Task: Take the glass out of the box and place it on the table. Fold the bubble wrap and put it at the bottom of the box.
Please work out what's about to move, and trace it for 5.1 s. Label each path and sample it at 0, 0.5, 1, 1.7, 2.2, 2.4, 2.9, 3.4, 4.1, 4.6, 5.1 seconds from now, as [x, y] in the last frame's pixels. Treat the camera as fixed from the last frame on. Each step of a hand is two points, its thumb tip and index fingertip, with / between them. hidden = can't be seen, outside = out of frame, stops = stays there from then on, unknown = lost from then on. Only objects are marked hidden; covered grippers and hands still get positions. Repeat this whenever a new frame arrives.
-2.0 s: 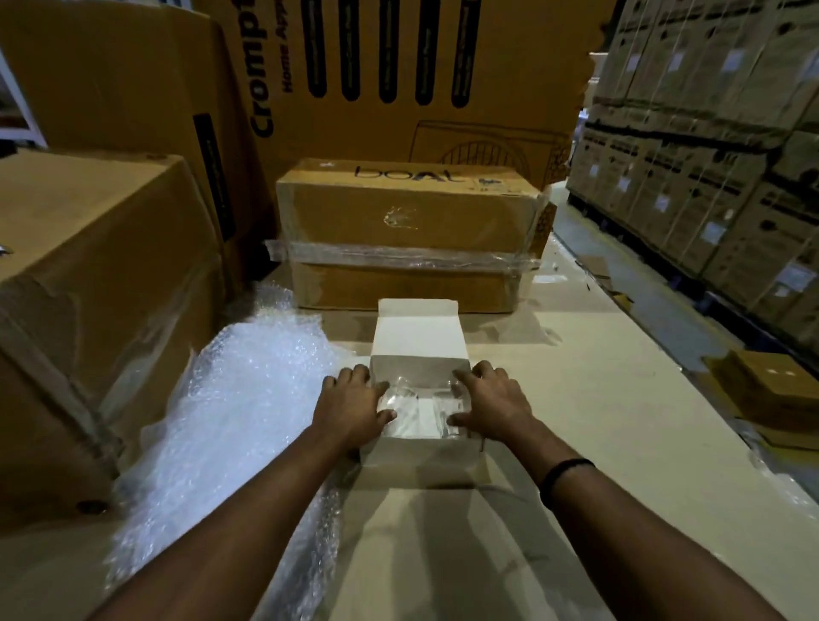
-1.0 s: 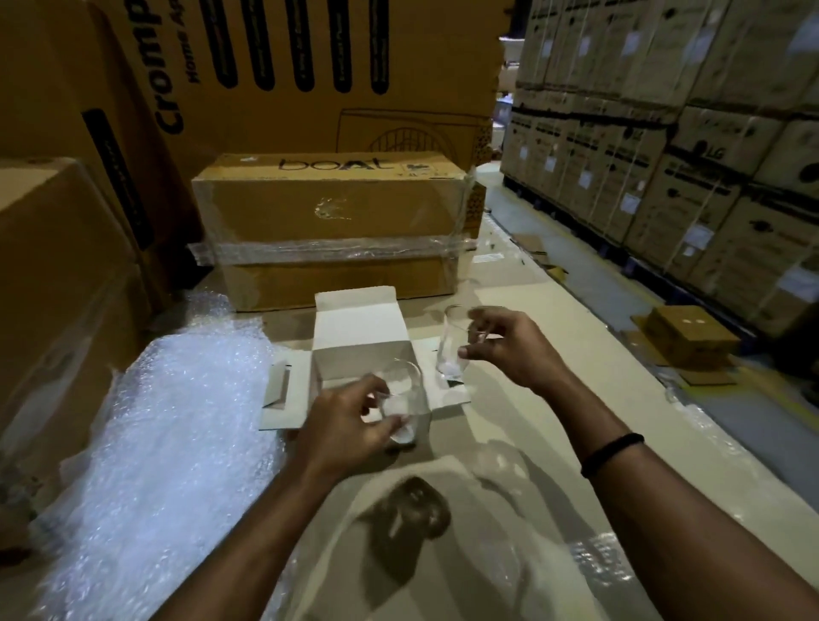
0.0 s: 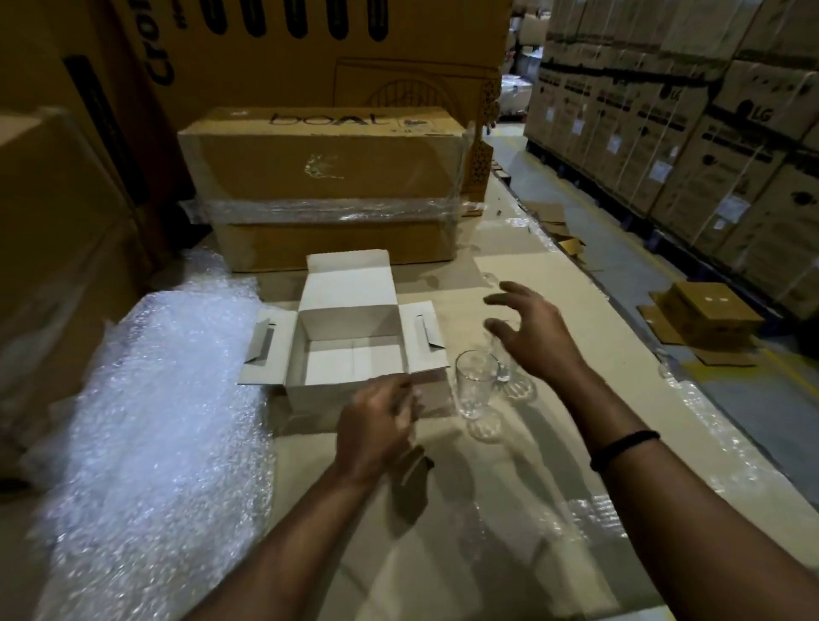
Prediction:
bubble wrap sheet: hidden hidden [171, 433] [232, 428] [347, 465] [371, 482] [361, 531] [405, 524] [418, 521] [424, 515] [412, 520]
left hand: [412, 395]/[412, 378] [300, 397]/[300, 370] [195, 433]/[208, 430] [130, 418]/[111, 423] [213, 425]/[217, 412] [232, 496]/[203, 454] [187, 524]/[174, 488] [278, 575]/[309, 511] [342, 573]/[346, 518] [357, 538]/[359, 476] [341, 564]/[350, 495]
right hand: [486, 324]/[483, 300] [360, 372]/[367, 350] [309, 438]/[319, 425] [264, 362]/[260, 354] [399, 430]/[403, 413] [434, 449]/[443, 421] [400, 501]/[409, 437] [365, 458]/[380, 446] [396, 480]/[415, 419] [484, 462]/[516, 436] [487, 467]/[501, 454]

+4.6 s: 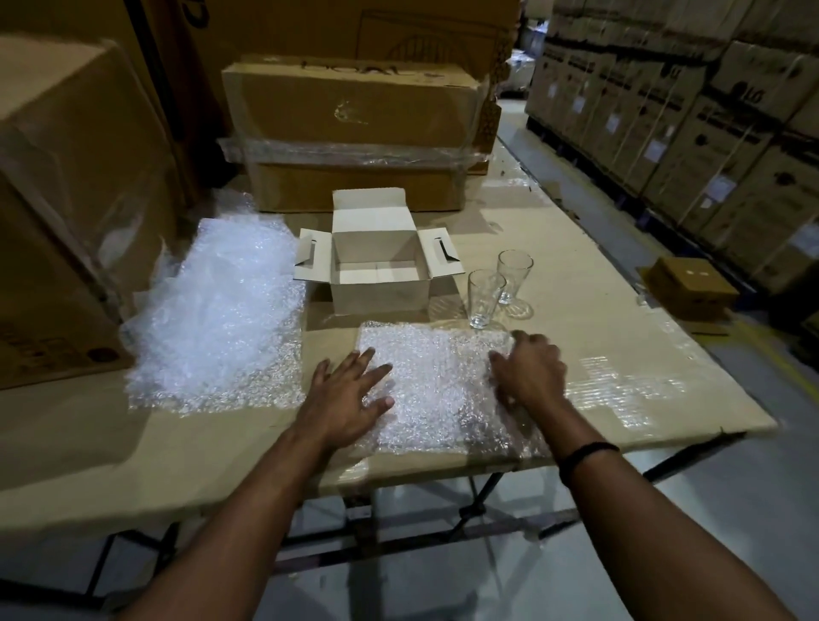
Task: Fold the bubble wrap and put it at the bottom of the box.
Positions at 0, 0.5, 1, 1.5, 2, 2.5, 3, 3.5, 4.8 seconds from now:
bubble wrap sheet: [442, 389] [434, 387] [398, 389] [392, 384] [390, 377] [373, 324] [383, 265] [379, 251] [372, 272]
left hand: [391, 398]/[389, 360] [381, 411]/[381, 375] [359, 404]/[357, 380] [344, 404]/[360, 381] [348, 406]/[357, 382] [342, 355]/[331, 339] [328, 260]/[312, 244] [335, 243]/[331, 232] [369, 289]/[352, 269]
right hand: [491, 351]/[516, 335] [494, 347]/[506, 338] [372, 351]/[378, 323] [390, 385]/[404, 351] [375, 436]/[401, 394] [427, 317]/[417, 323] [430, 251]/[452, 227] [420, 256]/[415, 229] [381, 292]/[379, 261]

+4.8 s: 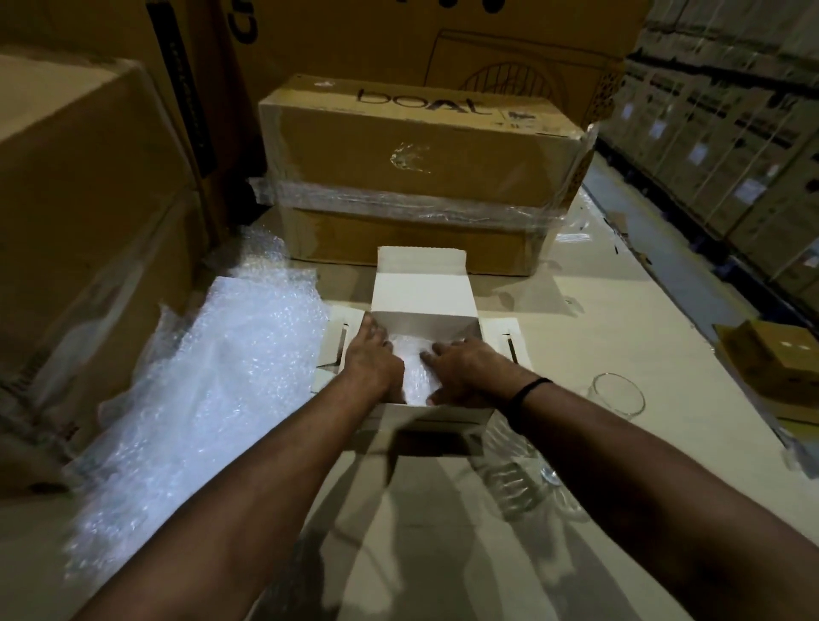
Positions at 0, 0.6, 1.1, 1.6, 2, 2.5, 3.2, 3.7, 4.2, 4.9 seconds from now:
bubble wrap sheet: hidden hidden hidden hidden hidden [241, 442] [253, 477] [386, 539] [443, 533] [450, 572]
left hand: [408, 396]/[390, 359] [397, 386]/[393, 367] [372, 375]/[371, 367] [391, 400]/[384, 405] [353, 404]/[361, 390] [236, 436]/[251, 421] [282, 548]/[308, 533] [278, 450]/[263, 450] [312, 495]/[314, 494] [368, 564]/[381, 536]
right hand: [424, 401]/[425, 350] [458, 393]/[455, 363] [481, 394]/[480, 385] [468, 385]/[439, 396] [433, 362]/[416, 343] [342, 493]/[351, 437] [282, 417]/[306, 443] [397, 494]/[380, 452] [484, 497]/[464, 446] [482, 496]/[468, 491]

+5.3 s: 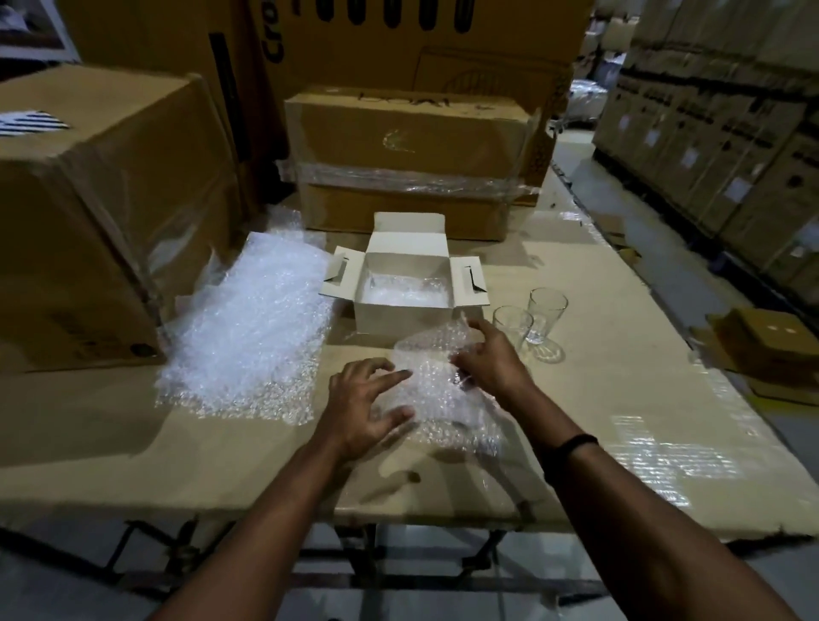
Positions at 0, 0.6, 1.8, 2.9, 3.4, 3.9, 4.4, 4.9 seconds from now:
bubble wrap sheet: [438, 388] [446, 395] [396, 334] [408, 298] [406, 299] [412, 298] [411, 296] [406, 291]
left hand: [413, 402]/[409, 369] [412, 367]/[386, 376] [352, 289]/[337, 281] [383, 272]/[395, 268] [392, 299]/[390, 284] [405, 307]/[394, 293] [378, 291]/[394, 304] [366, 296]/[372, 312]
right hand: [455, 360]/[466, 324] [480, 403]/[509, 392] [443, 321]/[454, 315] [426, 290]/[419, 273] [419, 296]/[420, 281] [425, 313]/[431, 291] [441, 309]/[439, 293] [443, 309]/[437, 318]

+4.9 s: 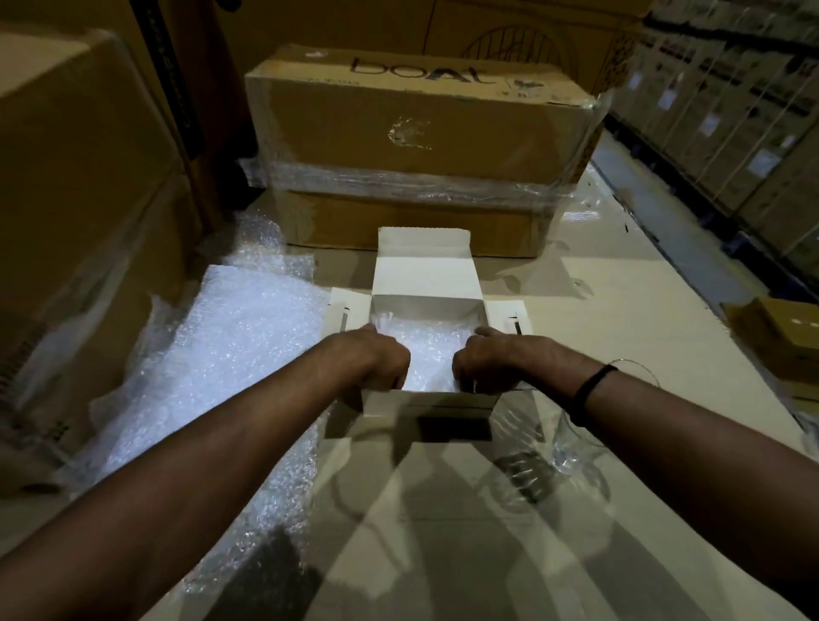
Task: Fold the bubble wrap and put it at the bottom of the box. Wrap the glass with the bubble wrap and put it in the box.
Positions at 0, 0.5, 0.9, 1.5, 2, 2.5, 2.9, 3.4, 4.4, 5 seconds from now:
clear drinking glass: [578, 446] [578, 446] [578, 446] [578, 446] [578, 446] [578, 446] [586, 441] [419, 431] [383, 426] [383, 426]
clear drinking glass: [632, 375] [632, 375] [632, 375] [632, 375] [632, 375] [623, 382] [615, 387] [498, 410] [467, 412] [467, 412]
bubble wrap sheet: hidden hidden hidden hidden hidden hidden hidden hidden [228, 448] [219, 462]
left hand: [375, 372]/[384, 392] [369, 362]/[368, 351] [412, 378]/[393, 350] [387, 361]/[375, 348] [355, 410]/[367, 388] [451, 473]/[458, 449] [603, 468]/[588, 415] [430, 447]/[414, 417] [237, 441]/[237, 445] [211, 462]/[220, 463]
right hand: [482, 385]/[471, 394] [473, 373]/[467, 352] [419, 383]/[428, 339] [460, 375]/[467, 354] [453, 404]/[470, 357] [611, 400]/[599, 366] [617, 412]/[626, 399] [507, 439]/[511, 424] [321, 523]/[328, 464] [308, 501]/[327, 459]

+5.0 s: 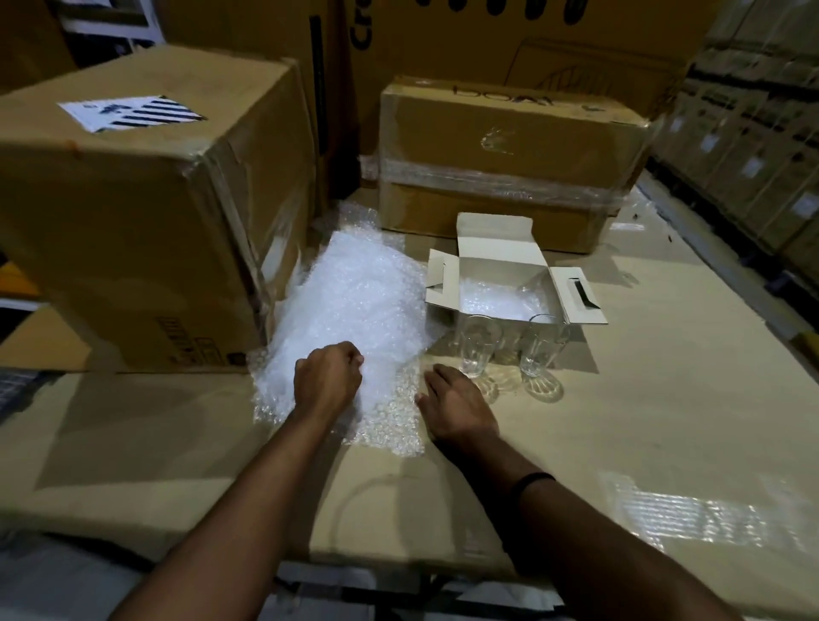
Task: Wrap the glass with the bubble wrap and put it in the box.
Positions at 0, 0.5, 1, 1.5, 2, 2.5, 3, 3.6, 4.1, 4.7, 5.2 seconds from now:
bubble wrap sheet: [358, 356] [364, 359] [379, 387] [508, 454] [523, 441] [548, 462] [545, 436] [558, 427] [543, 426] [516, 426] [502, 424]
left hand: [355, 353]/[357, 358] [368, 368]/[359, 353] [314, 339]/[337, 339] [446, 445]/[437, 397] [470, 443]/[488, 373] [472, 454]/[493, 431] [488, 442]/[508, 425] [500, 459]/[515, 434] [509, 437]/[503, 438] [457, 430]/[470, 418] [454, 452]/[463, 430]
right hand: [420, 393]/[427, 374] [398, 335]/[404, 347] [405, 337]/[396, 339] [526, 427]/[517, 399] [534, 446]/[531, 401] [536, 408]/[501, 367] [595, 403]/[581, 391] [600, 389]/[601, 362] [573, 422]/[585, 387] [572, 418]/[575, 415] [549, 399]/[537, 370]

